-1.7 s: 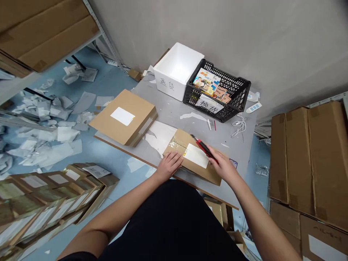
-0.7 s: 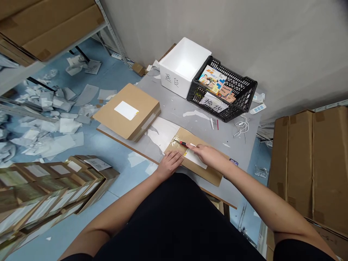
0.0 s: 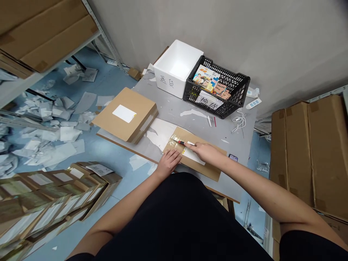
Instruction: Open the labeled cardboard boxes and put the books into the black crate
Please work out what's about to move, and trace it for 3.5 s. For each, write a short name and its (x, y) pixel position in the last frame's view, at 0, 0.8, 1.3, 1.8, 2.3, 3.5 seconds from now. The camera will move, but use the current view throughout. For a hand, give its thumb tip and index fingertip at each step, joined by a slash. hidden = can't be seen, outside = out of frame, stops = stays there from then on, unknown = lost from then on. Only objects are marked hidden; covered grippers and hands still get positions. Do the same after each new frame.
red and black utility knife: (186, 144) (215, 161) (234, 171) (238, 177) (231, 173) (229, 183)
left hand: (179, 162)/(183, 157) (179, 163)/(184, 157) (193, 168)/(197, 157) (201, 170)/(207, 156) (200, 161)/(205, 151) (197, 160)/(203, 152)
right hand: (199, 150)/(185, 144) (234, 170)/(215, 161) (254, 184)/(232, 171) (260, 193)/(241, 178) (238, 183)/(236, 173) (233, 194)/(232, 181)

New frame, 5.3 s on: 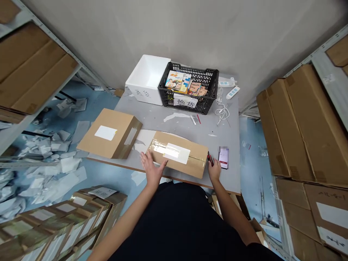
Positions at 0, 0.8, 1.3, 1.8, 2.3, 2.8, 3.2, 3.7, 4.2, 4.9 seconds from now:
small taped cardboard box with white label: (178, 154) (171, 150) (163, 151) (158, 152) (168, 149) (166, 149) (169, 149) stops
left hand: (165, 160)/(147, 151) (160, 144)/(156, 134) (156, 154)/(148, 145) (139, 172)/(142, 167) (142, 135)/(145, 134) (179, 157)/(182, 147) (179, 155)/(182, 146) stops
right hand: (209, 159)/(212, 157) (186, 169)/(186, 160) (172, 122)/(173, 117) (177, 126)/(176, 127) (193, 157)/(196, 151) (206, 161)/(207, 156) (209, 168)/(211, 165) (211, 167)/(211, 157) (208, 168)/(208, 158) (210, 170)/(209, 158)

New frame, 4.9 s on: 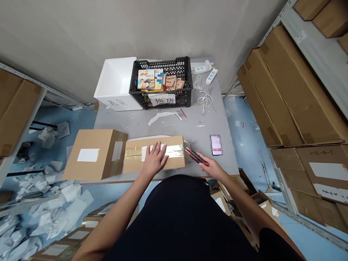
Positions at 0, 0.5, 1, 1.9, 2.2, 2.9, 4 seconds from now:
red and black utility knife: (197, 157) (199, 160) (199, 164) (200, 163) (198, 160) (195, 162) (200, 167)
right hand: (200, 165)/(198, 152) (202, 168)/(199, 155) (201, 172)/(200, 160) (203, 171)/(203, 160) (199, 167)/(199, 155) (197, 170)/(196, 157) (201, 175)/(200, 161)

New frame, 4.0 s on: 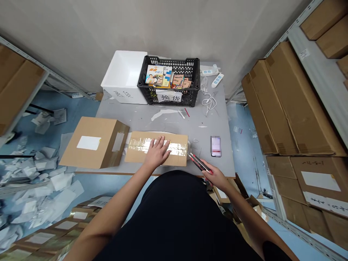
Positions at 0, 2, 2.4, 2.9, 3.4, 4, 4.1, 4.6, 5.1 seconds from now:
red and black utility knife: (201, 164) (203, 154) (183, 161) stops
left hand: (170, 151)/(170, 141) (166, 158)/(168, 151) (162, 165)/(164, 155) (156, 167)/(158, 156) (155, 162)/(159, 153) (155, 163)/(158, 150) (155, 163)/(155, 146) (145, 171)/(150, 168) (144, 179)/(149, 171)
right hand: (202, 172)/(202, 159) (202, 156)/(202, 153) (191, 154)/(189, 146) (171, 150)/(167, 141) (168, 145)/(161, 137) (167, 133)/(165, 132) (167, 133)/(166, 132) (164, 127)/(167, 120) (163, 125)/(159, 120)

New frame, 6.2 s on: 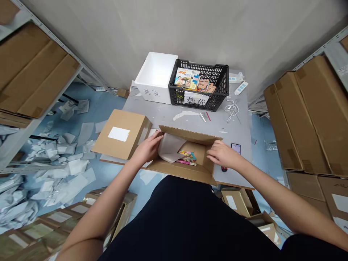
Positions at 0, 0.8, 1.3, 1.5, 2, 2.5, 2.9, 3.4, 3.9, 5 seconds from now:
teal illustrated children's book: (187, 155) (187, 155) (181, 154) (181, 153) (181, 154) (182, 153) (191, 150) (214, 140) (202, 137) (197, 140)
white foam packing sheet: (170, 147) (170, 147) (161, 144) (160, 143) (164, 143) (167, 141) (175, 141) (180, 146) (171, 144) (171, 144)
left hand: (156, 144)/(164, 137) (159, 143)/(165, 138) (167, 158)/(172, 150) (166, 159)/(172, 152) (164, 160)/(171, 154) (165, 158)/(171, 151) (168, 148)/(171, 147) (171, 149)/(175, 134) (209, 164)/(198, 133) unknown
right hand: (209, 156)/(211, 158) (194, 157)/(194, 159) (183, 163)/(182, 162) (184, 163)/(182, 162) (183, 160)/(181, 159) (184, 155)/(184, 155) (200, 150)/(199, 153) (227, 143)/(222, 141) (206, 149)/(199, 139) (213, 151)/(204, 141)

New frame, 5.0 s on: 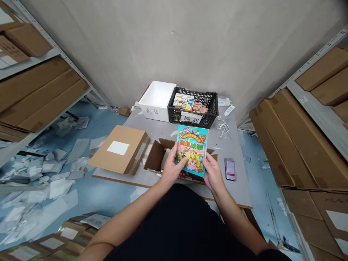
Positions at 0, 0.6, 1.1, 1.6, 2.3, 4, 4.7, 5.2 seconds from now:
teal illustrated children's book: (191, 150) (190, 155) (195, 155) (186, 156) (186, 137) (181, 93) (180, 99) (180, 99)
right hand: (204, 158)/(197, 150) (198, 156)/(199, 147) (208, 155)/(200, 147) (189, 152)/(196, 141) (195, 143)/(193, 141) (189, 99)/(189, 98) (196, 146)/(191, 140) (191, 168)/(187, 164)

